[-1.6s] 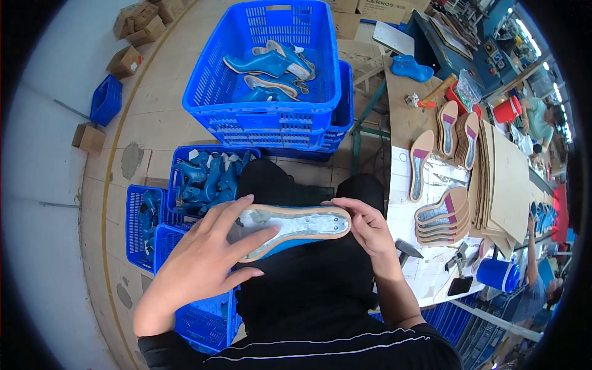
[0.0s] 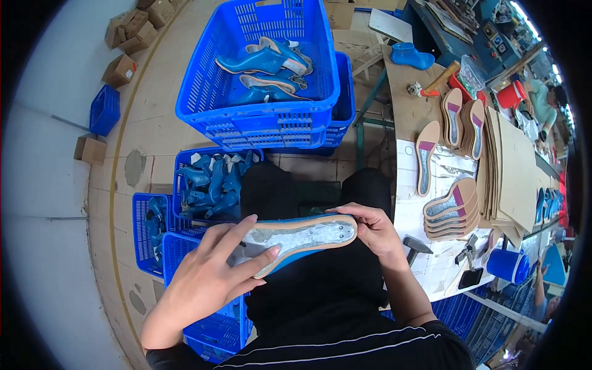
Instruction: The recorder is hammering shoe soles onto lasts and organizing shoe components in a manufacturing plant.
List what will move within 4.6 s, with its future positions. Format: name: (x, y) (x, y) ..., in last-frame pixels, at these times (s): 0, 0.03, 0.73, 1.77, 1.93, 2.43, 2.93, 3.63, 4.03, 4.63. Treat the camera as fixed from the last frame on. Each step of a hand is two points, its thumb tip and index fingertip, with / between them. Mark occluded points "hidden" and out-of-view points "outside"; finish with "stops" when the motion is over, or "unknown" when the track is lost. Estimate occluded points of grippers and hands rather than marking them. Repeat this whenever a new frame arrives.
blue shoe last with insole: (289, 240) (289, 241) (291, 239) (287, 239) (289, 239) (285, 240) (292, 240) (288, 241) (290, 245) (260, 261)
black hammer: (416, 249) (416, 249) (416, 249) (414, 268) (424, 257) (358, 255) (540, 245) (415, 227) (371, 210) (352, 225)
left hand: (258, 283)/(280, 255) (257, 283)/(280, 254) (254, 284)/(272, 257) (251, 280)/(271, 255) (254, 284)/(273, 256) (250, 283)/(272, 257) (250, 282)/(273, 255) (263, 278)/(280, 248) (245, 265)/(224, 243) (232, 209)/(229, 197)
right hand: (351, 231)/(337, 210) (351, 234)/(337, 210) (357, 226)/(337, 196) (411, 260)/(409, 265) (417, 258)/(416, 261) (364, 270)/(369, 261) (517, 281)/(501, 261) (387, 244)/(400, 240) (347, 233)/(366, 224) (355, 230)/(344, 240)

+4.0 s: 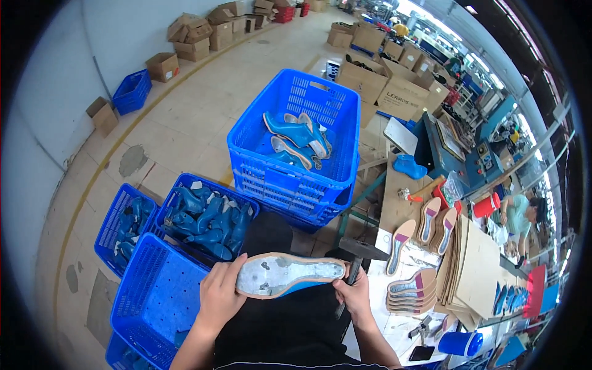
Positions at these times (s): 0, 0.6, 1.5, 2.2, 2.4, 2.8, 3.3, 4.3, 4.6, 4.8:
blue shoe last with insole: (289, 275) (295, 260) (331, 245) (286, 249) (283, 257) (285, 265) (286, 266) (293, 270) (302, 263) (300, 254)
black hammer: (356, 264) (341, 270) (367, 270) (357, 270) (357, 272) (379, 275) (374, 276) (375, 311) (367, 328) (366, 326)
left hand: (245, 280)/(244, 252) (295, 218)/(289, 212) (315, 259)/(296, 220) (205, 220)/(241, 240) (210, 223)/(241, 250) (212, 231)/(236, 263) (218, 233)/(240, 264) (206, 236)/(243, 271) (212, 222)/(250, 262) (216, 188)/(244, 228)
right hand: (332, 280)/(347, 277) (340, 277)/(328, 285) (350, 279)/(355, 281) (324, 271)/(342, 276) (327, 278)/(343, 284) (372, 285)/(370, 286) (368, 287)/(372, 280) (373, 316)/(378, 318) (367, 333)/(375, 329) (359, 315)/(382, 287)

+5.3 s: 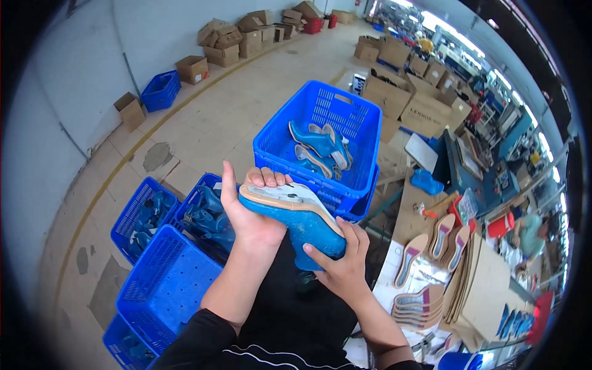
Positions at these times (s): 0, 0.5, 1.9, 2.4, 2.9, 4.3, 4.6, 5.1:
blue shoe last with insole: (296, 215) (324, 153) hidden hidden hidden hidden hidden hidden
blue shoe last: hidden hidden (189, 335) (176, 299) (241, 272) (299, 260) stops
left hand: (224, 160)/(255, 184) (209, 246)/(211, 246) (210, 324)/(206, 319) (154, 297)/(158, 293) (193, 247)/(205, 245) (262, 241)/(285, 230) (265, 246)/(286, 234) (256, 243)/(281, 230)
right hand: (316, 262)/(306, 245) (333, 163)/(337, 146) (323, 155)/(332, 164) (320, 156)/(327, 156) (263, 325)/(269, 287) (392, 281)/(408, 272) (391, 298)/(411, 288) (447, 310)/(457, 296)

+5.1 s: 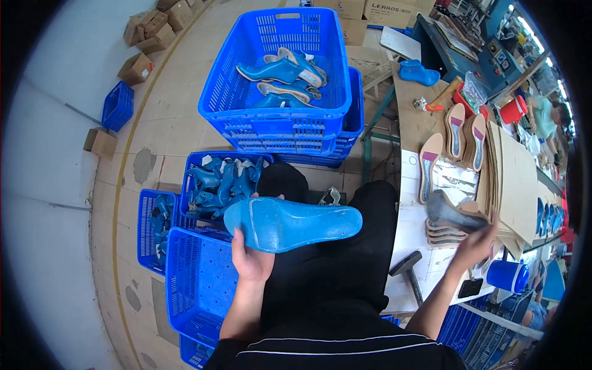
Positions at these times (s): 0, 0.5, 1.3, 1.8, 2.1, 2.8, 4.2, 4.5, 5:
black hammer: (411, 275) (411, 275) (411, 275) (411, 275) (411, 275) (411, 275) (408, 269) (410, 266) (385, 245)
blue shoe last: (292, 225) (290, 208) (299, 207) (303, 209) (301, 209) (299, 212) stops
tan insole with metal plate: (456, 215) (300, 235) (295, 227) (306, 230) (304, 229) (303, 233) (303, 236) stops
left hand: (231, 228)/(258, 195) (233, 226)/(242, 200) (259, 257)/(238, 203) (260, 254)/(276, 225) (260, 254)/(275, 226) (265, 261)/(280, 233) (269, 269)/(280, 241) (272, 268)/(282, 239) (286, 256)/(284, 235)
right hand: (485, 228)/(493, 210) (377, 216)/(368, 198) (344, 244)/(347, 204) (343, 243)/(343, 204) (358, 227)/(345, 206) (360, 219)/(347, 204) (400, 276)/(420, 272) (408, 275)/(416, 273) (380, 257)/(390, 249)

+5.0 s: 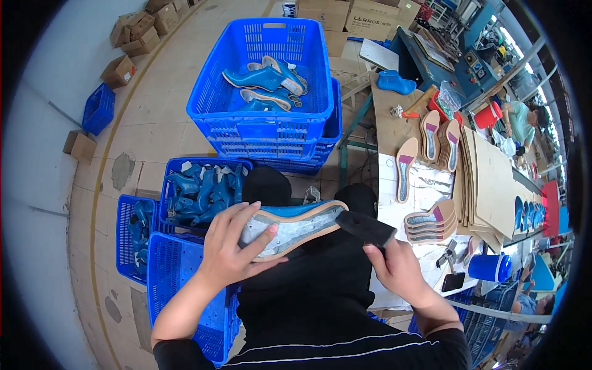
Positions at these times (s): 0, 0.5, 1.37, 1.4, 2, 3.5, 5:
black hammer: (372, 236) (518, 225) (376, 226) (378, 225) (388, 263) (399, 270) (399, 270)
blue shoe last: (290, 211) (297, 211) (298, 213) (296, 211) (299, 208) (284, 97) (290, 96)
tan insole with metal plate: (291, 231) (296, 230) (297, 231) (295, 229) (284, 228) (240, 63) hidden
left hand: (277, 251)/(277, 228) (265, 238)/(276, 225) (265, 234)/(278, 225) (266, 234)/(278, 225) (235, 236)/(232, 219) (278, 187)/(256, 170) (284, 189)/(268, 170)
right hand: (368, 248)/(376, 241) (510, 242)/(493, 210) (372, 241)/(373, 233) (375, 241)/(376, 232) (397, 260)/(403, 250) (301, 136)/(294, 95) (495, 260)/(498, 284)

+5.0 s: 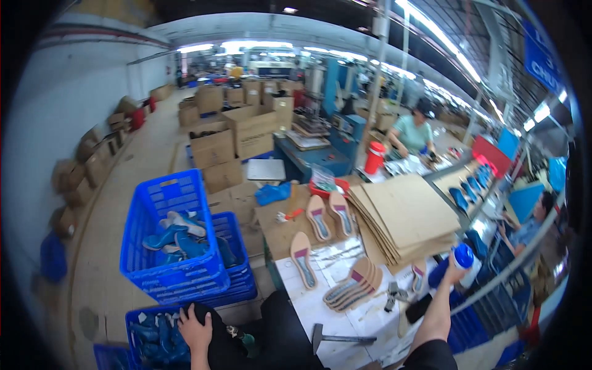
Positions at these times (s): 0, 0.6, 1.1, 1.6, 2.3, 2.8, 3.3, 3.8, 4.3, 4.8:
blue and white water jug: (451, 266) (447, 239) (258, 337) (185, 364) (166, 354) (149, 354) (127, 348) (122, 346) stops
left hand: (207, 317)/(190, 306) (211, 307)/(199, 299) (279, 365)/(272, 329) outside/(138, 357) unknown
right hand: (450, 254)/(472, 263) (459, 246)/(470, 238) outside/(264, 305) outside/(199, 322) outside/(146, 351) outside outside outside/(55, 317) unknown

